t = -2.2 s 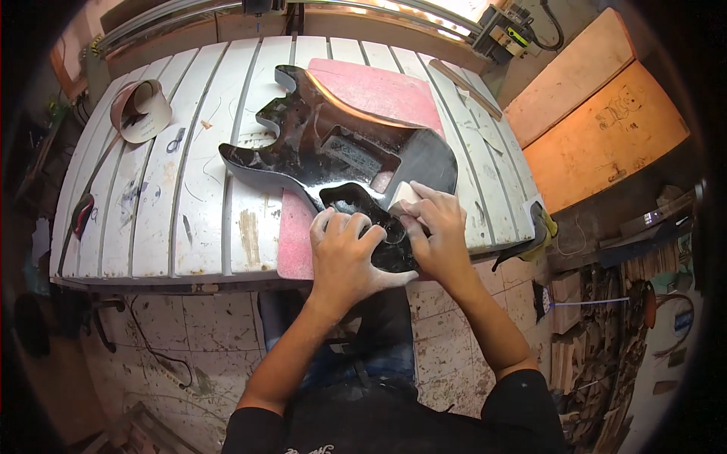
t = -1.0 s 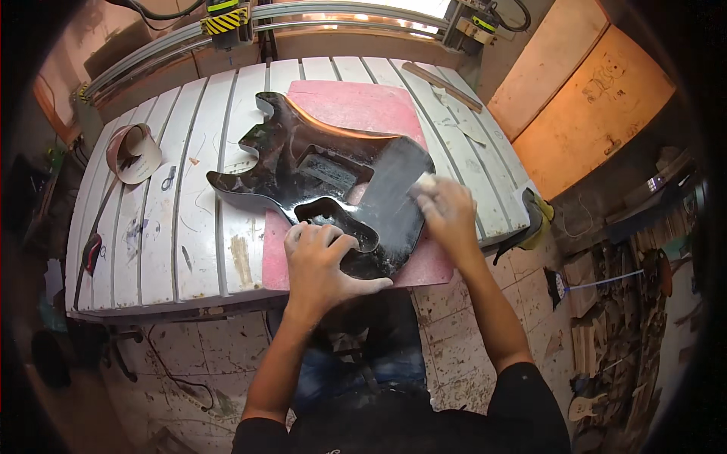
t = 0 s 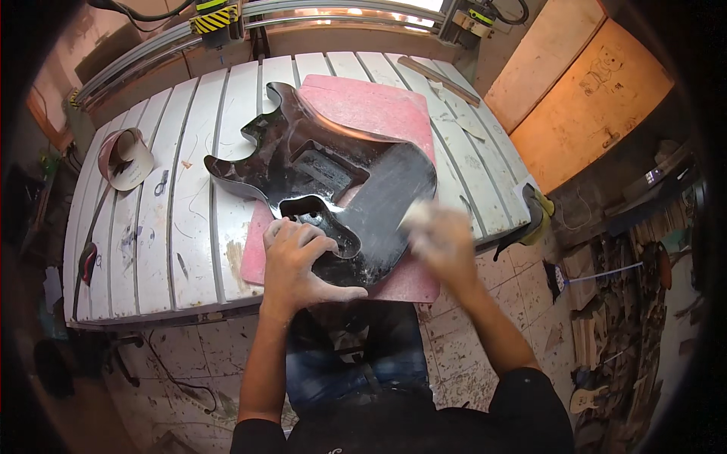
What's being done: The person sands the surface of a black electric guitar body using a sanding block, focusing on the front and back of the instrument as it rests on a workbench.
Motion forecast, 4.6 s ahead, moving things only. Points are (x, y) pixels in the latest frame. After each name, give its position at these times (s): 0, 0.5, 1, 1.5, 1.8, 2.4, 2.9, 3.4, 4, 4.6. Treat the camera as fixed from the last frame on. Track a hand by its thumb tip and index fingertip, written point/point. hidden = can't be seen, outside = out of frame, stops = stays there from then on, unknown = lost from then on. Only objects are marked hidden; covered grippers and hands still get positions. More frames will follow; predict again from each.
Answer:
small pale sanding block: (416, 217) (427, 208) (401, 252) (438, 197) (430, 189) (391, 233) (428, 175) (409, 178) (410, 160) (361, 199)
right hand: (416, 240)/(409, 224) (420, 239)/(415, 224) (408, 265)/(399, 252) (425, 229)/(418, 217) (421, 218)/(415, 206) (401, 235)/(394, 224) (418, 199)/(413, 188) (403, 201)/(402, 189) (403, 181)/(406, 170) (374, 208)/(374, 196)

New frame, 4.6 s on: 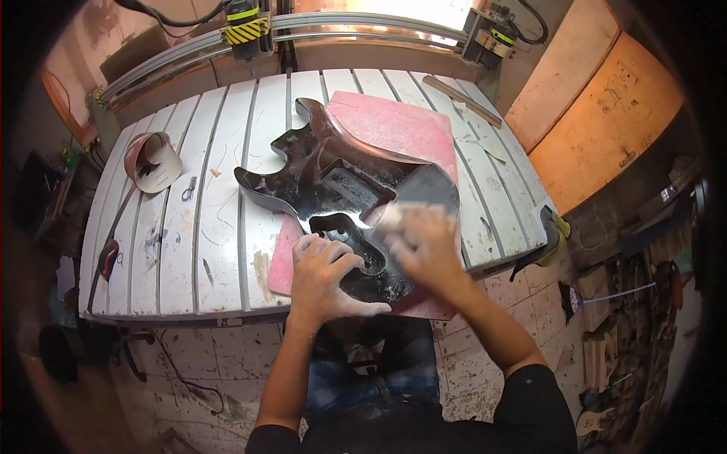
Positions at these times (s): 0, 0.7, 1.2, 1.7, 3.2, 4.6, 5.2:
small pale sanding block: (389, 218) (478, 195) (480, 197) (479, 195) (494, 197) stops
pink foam mat: (373, 195) (373, 195) (373, 195) (373, 195) (373, 195) (376, 214) (371, 223)
left hand: (386, 305)/(358, 269) (378, 297)/(352, 243) (460, 221)/(425, 167) (394, 160)/(369, 136) (437, 290)/(416, 219) (312, 234)/(286, 224) (314, 233)/(284, 221)
right hand: (400, 228)/(401, 215) (475, 194)/(481, 189) (476, 201)/(483, 195) (479, 198)/(486, 192) (489, 201)/(496, 196) stops

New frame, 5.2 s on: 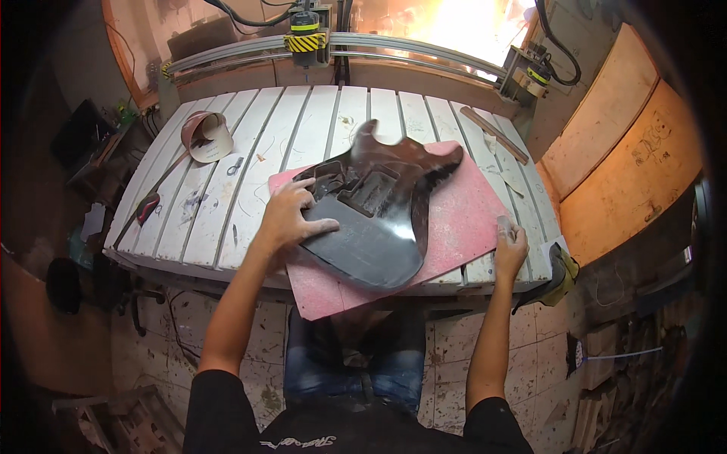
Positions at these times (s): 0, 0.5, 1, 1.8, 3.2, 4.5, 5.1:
black electric guitar body: (368, 204) (381, 210) (383, 221) (381, 226) (375, 225) (374, 223) (380, 232)
small pale sanding block: (504, 227) (507, 227) (404, 218) (386, 244) (387, 251) (415, 235) (418, 248)
left hand: (331, 223)/(308, 209) (352, 173)/(338, 160) (380, 191)/(339, 171) (378, 192)/(339, 172) (374, 189)/(334, 171) (368, 187)/(331, 172) (380, 186)/(340, 169)
right hand: (501, 228)/(508, 225) (496, 229)/(503, 219) (404, 240)/(398, 228) (397, 242)/(391, 229) (396, 268)/(390, 257) (410, 266)/(407, 257) (423, 269)/(415, 257)

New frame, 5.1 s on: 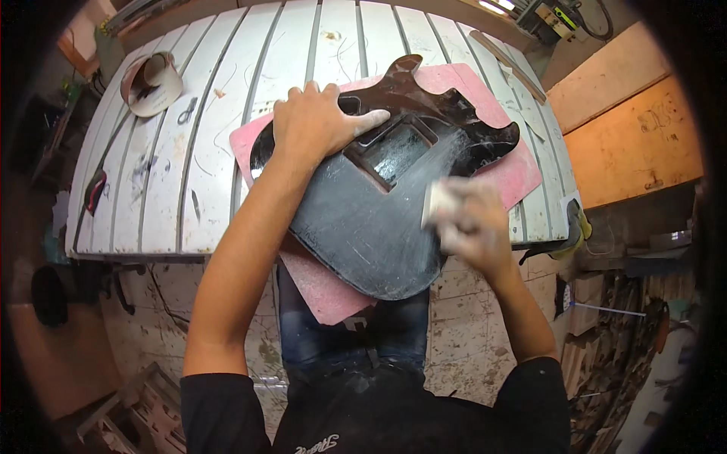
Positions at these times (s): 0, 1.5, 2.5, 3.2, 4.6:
small pale sanding block: (438, 204) (463, 133) (454, 137) (478, 136) (409, 178)
left hand: (382, 119)/(324, 97) (388, 116)/(334, 96) (377, 115)/(325, 97) (369, 115)/(319, 100) (367, 113)/(317, 100)
right hand: (444, 230)/(435, 217) (455, 152)/(461, 137) (462, 143)/(470, 135) (482, 143)/(485, 133) (419, 188)/(412, 174)

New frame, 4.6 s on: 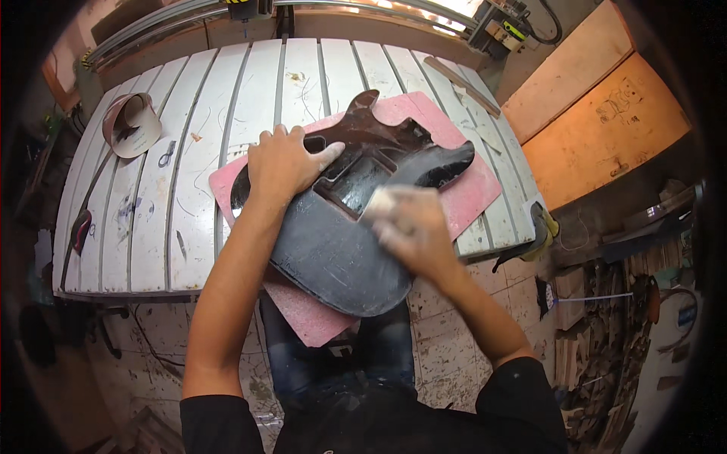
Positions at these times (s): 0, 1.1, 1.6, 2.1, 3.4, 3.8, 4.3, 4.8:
small pale sanding block: (379, 207) (385, 200) (431, 161) (372, 216) (421, 161) (393, 180) (381, 197) (428, 157)
right hand: (389, 215)/(382, 202) (392, 214)/(387, 198) (413, 182)/(411, 172) (380, 223)/(376, 213) (408, 179)/(410, 169) (394, 202)/(393, 189) (389, 210)/(383, 197) (412, 179)/(409, 170)

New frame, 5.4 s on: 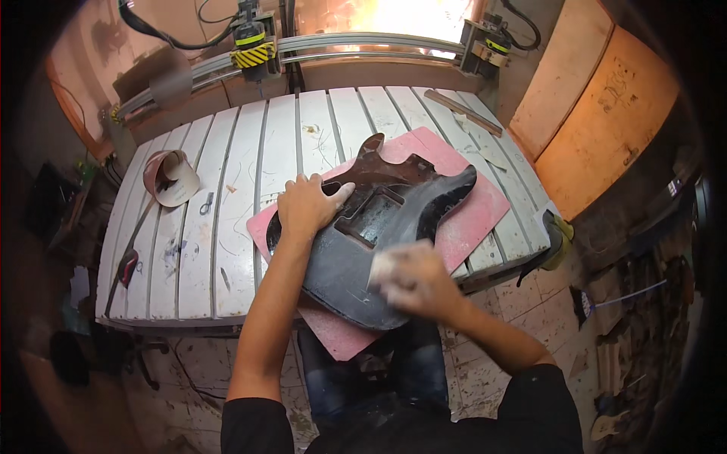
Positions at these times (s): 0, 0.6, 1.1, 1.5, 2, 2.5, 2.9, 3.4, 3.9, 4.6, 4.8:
small pale sanding block: (383, 270) (480, 216) (477, 218) (475, 218) (477, 219) (479, 218) (484, 217) (488, 217) (489, 218) (490, 223) (489, 224)
left hand: (352, 188)/(316, 185) (406, 293)/(360, 243) (356, 277)/(306, 234) (444, 297)/(404, 230) (432, 297)/(393, 235) (446, 316)/(393, 250) (435, 315)/(385, 248) (405, 353)/(369, 293) (374, 348)/(345, 302) (355, 347)/(321, 303) (353, 351)/(321, 305)
right hand: (392, 277)/(386, 269) (474, 221)/(481, 214) (471, 225)/(479, 216) (471, 224)/(478, 216) (475, 224)/(482, 215) (475, 223)/(484, 215) (479, 221)/(488, 212) (483, 221)/(491, 213) (484, 222)/(491, 216) (486, 226)/(492, 221) (487, 227)/(492, 222)

